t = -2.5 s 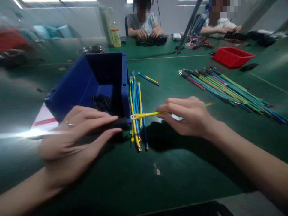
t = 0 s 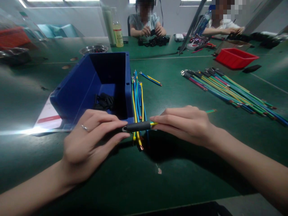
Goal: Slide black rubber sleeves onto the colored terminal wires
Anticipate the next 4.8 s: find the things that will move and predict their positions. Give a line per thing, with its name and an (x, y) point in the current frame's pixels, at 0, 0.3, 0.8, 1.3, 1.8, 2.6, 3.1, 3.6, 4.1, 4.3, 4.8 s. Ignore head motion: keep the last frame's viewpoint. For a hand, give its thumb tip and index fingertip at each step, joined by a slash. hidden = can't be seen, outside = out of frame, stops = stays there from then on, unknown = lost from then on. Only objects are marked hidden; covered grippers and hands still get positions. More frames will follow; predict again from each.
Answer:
long yellow-green terminal wire: (170, 121) (170, 121) (170, 121) (168, 120) (170, 118) (180, 122) (182, 125) (194, 114) (199, 100) (201, 98) (208, 92)
black rubber sleeve: (138, 127) (139, 128) (139, 127) (139, 127) (139, 124) (152, 96) (158, 99) (166, 92) (172, 84) (174, 82) (182, 76)
left hand: (122, 131)/(125, 125) (123, 131)/(126, 124) (123, 131)/(127, 125) (123, 132)/(123, 126) (117, 126)/(122, 126) (117, 123)/(115, 122) (117, 123)/(113, 125) (118, 124)/(114, 125) (117, 123)/(114, 126) (116, 122)/(116, 124) (114, 123)/(117, 117)
right hand: (154, 124)/(151, 123) (153, 125)/(150, 124) (153, 124)/(149, 123) (153, 123)/(151, 123) (158, 118)/(153, 122) (163, 109)/(166, 111) (175, 120)/(178, 121) (184, 107)/(187, 112) (194, 99)/(195, 103) (197, 94)/(200, 100) (202, 85)/(206, 95)

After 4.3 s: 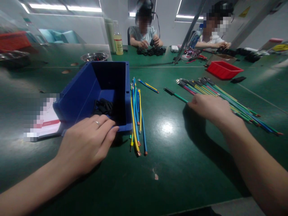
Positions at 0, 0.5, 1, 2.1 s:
long yellow-green terminal wire: (194, 106) (200, 100) (202, 100) (198, 101)
black rubber sleeve: (170, 91) (177, 86) stops
left hand: (115, 128)/(114, 129) (113, 129)/(115, 122) (114, 132)/(122, 122) (115, 134)/(121, 135)
right hand: (191, 102)/(193, 107) (195, 94)/(199, 103) (195, 93)/(195, 94) (146, 92)/(141, 90)

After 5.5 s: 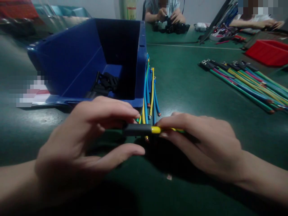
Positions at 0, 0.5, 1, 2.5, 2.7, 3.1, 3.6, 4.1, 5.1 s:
short yellow-green terminal wire: (160, 130) (168, 127) (166, 129) (164, 142) (164, 142) (164, 135) (162, 132) (165, 135) (178, 110)
black rubber sleeve: (137, 130) (144, 130) (149, 130) (154, 143) (154, 143) (152, 138) (150, 136) (152, 138) (167, 106)
right hand: (162, 123)/(149, 132) (166, 130)/(157, 132) (158, 135)/(150, 122) (149, 149)/(145, 140) (149, 150)/(144, 140) (153, 136)/(148, 135) (151, 135)/(147, 133) (153, 137)/(146, 136) (177, 114)/(176, 108)

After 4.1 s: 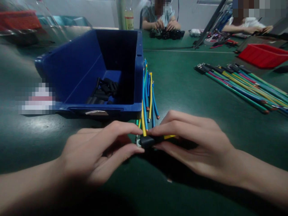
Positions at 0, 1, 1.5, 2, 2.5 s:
short yellow-green terminal wire: (163, 138) (176, 113) (175, 100) (178, 91) (204, 78)
black rubber sleeve: (151, 141) (165, 109) (164, 102) (168, 91) (194, 73)
right hand: (152, 140)/(146, 139) (175, 117)/(174, 111) (181, 102)/(180, 101) (187, 93)/(186, 92) (209, 80)/(207, 82)

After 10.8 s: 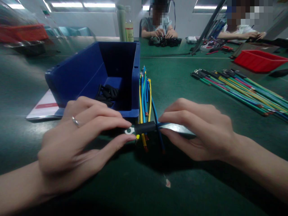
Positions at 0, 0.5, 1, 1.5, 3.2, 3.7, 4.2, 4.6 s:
short blue terminal wire: (160, 125) (160, 127) (159, 128) (180, 95) (196, 90) (207, 86) stops
black rubber sleeve: (145, 128) (146, 130) (145, 130) (164, 92) (184, 86) (196, 79) stops
left hand: (122, 126)/(125, 127) (125, 131)/(129, 128) (126, 134)/(129, 129) (123, 123)/(117, 100) unknown
right hand: (161, 123)/(154, 127) (159, 125)/(153, 127) (157, 127)/(151, 126) (177, 93)/(173, 103) (202, 91)/(208, 93) (218, 89)/(216, 93) (215, 87)/(217, 90) (216, 85)/(222, 85)

